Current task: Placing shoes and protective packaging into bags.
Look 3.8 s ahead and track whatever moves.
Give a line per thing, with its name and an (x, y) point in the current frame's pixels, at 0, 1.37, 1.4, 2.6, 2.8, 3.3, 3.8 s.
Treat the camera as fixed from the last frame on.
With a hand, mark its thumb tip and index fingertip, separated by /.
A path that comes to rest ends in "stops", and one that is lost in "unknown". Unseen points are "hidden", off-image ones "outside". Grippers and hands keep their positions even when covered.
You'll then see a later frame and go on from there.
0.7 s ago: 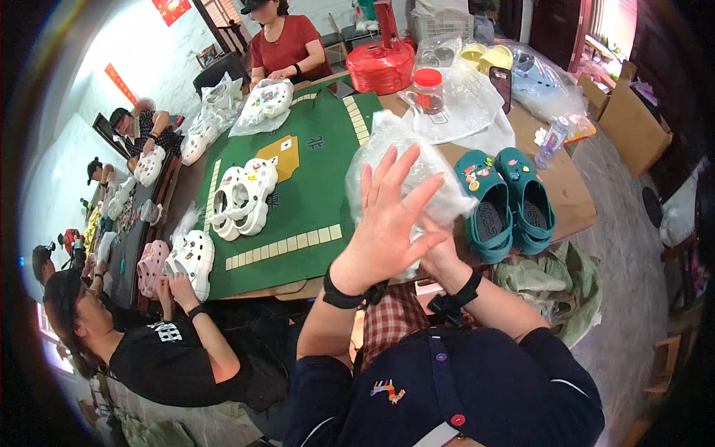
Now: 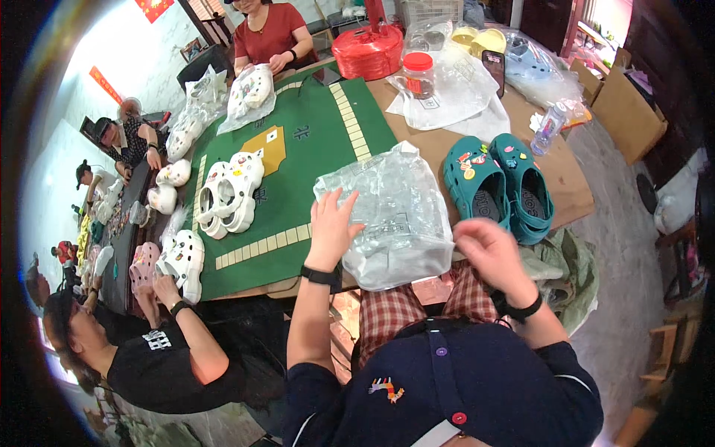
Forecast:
clear plastic bag: (389, 218) (384, 168) (386, 166) (392, 161) (371, 159) (414, 155) (418, 151)
pair of teal clogs with charms: (498, 188) (497, 241) (483, 254) (458, 236) (461, 231) (453, 227) (452, 225)
left hand: (357, 224)/(355, 193) (408, 196)/(404, 190) (405, 196)/(402, 189) (405, 208)/(414, 197) (434, 227)/(439, 215) (390, 229)/(387, 221) (394, 224)/(390, 218)
right hand: (459, 244)/(458, 231) (516, 218)/(498, 208) (507, 226)/(489, 216) (469, 228)/(473, 222) (472, 212)/(463, 198) (471, 223)/(468, 213) (473, 217)/(472, 204)

